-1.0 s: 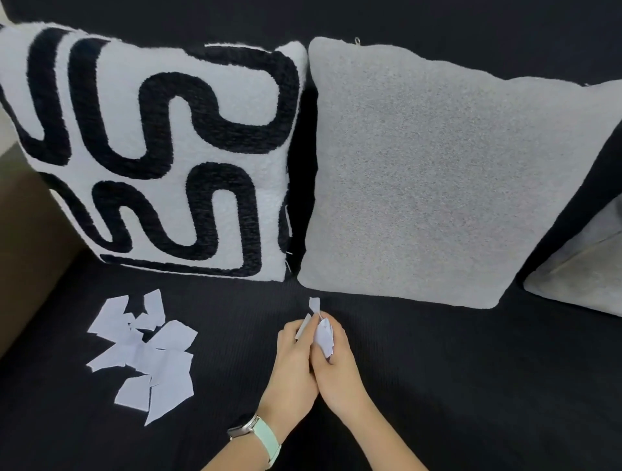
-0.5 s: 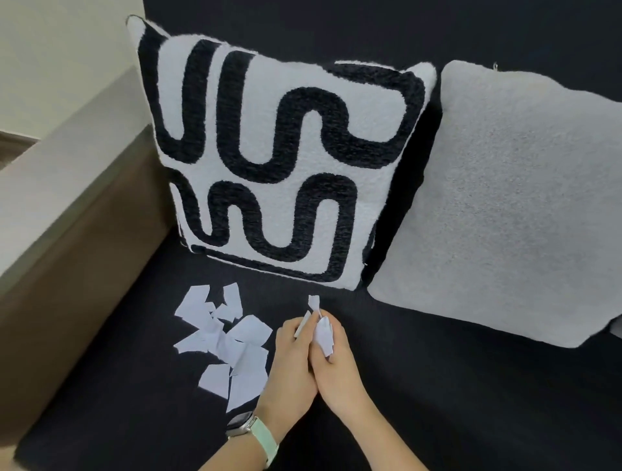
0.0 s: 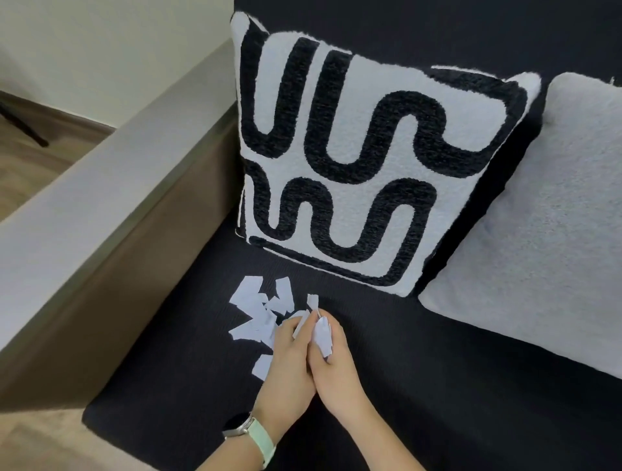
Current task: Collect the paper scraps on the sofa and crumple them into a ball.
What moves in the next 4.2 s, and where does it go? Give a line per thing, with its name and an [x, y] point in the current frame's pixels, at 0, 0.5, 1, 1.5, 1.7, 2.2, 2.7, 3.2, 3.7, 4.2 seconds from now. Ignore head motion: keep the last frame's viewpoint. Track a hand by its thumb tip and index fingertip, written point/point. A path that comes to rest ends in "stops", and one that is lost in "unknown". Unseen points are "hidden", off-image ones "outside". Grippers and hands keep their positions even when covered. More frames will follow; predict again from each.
handful of white paper scraps: [319, 329] [286, 346] [288, 350] hidden hidden hidden hidden hidden hidden hidden
bunch of torn white paper scraps: [264, 319] [264, 319] [264, 319] [274, 335] [271, 331] [269, 320] [271, 323] [276, 325] [281, 339] [263, 351]
left hand: [313, 350]/[320, 311] [283, 375]/[283, 320] [287, 402]/[248, 307] [277, 384]/[248, 286] [276, 375]/[249, 282] [281, 371]/[245, 284] [297, 362]/[247, 285] [293, 343]/[265, 292] [292, 344]/[285, 309] [273, 358]/[270, 335]
right hand: [308, 329]/[309, 310] [275, 349]/[281, 319] [277, 365]/[301, 314] [268, 374]/[293, 314] [270, 360]/[285, 307] [256, 337]/[275, 276] [256, 316]/[260, 287] [276, 310]/[273, 293] [278, 321]/[273, 326] [262, 328]/[263, 348]

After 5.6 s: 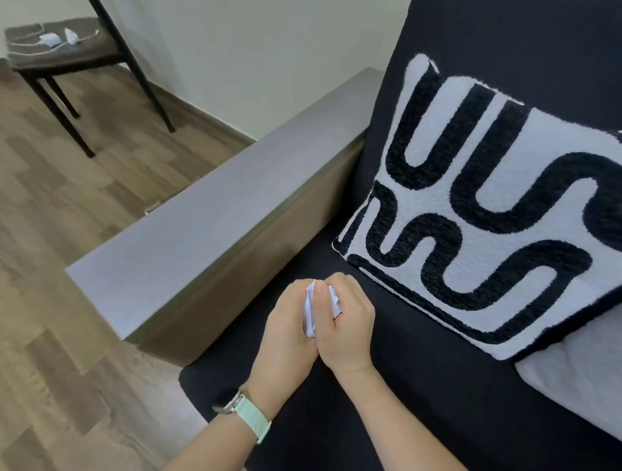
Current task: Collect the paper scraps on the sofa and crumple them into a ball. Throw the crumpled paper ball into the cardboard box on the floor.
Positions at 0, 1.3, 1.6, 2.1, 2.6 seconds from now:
bunch of torn white paper scraps: [319, 307] [18, 57] [87, 53] [162, 127] [202, 207]
left hand: [323, 313]/[322, 313] [51, 74]/[25, 52] [105, 62]/[103, 58] [168, 138]/[168, 134] [190, 216]/[201, 205]
right hand: [322, 277]/[327, 305] [15, 16]/[41, 58] [82, 14]/[98, 57] [166, 112]/[168, 125] [204, 187]/[202, 193]

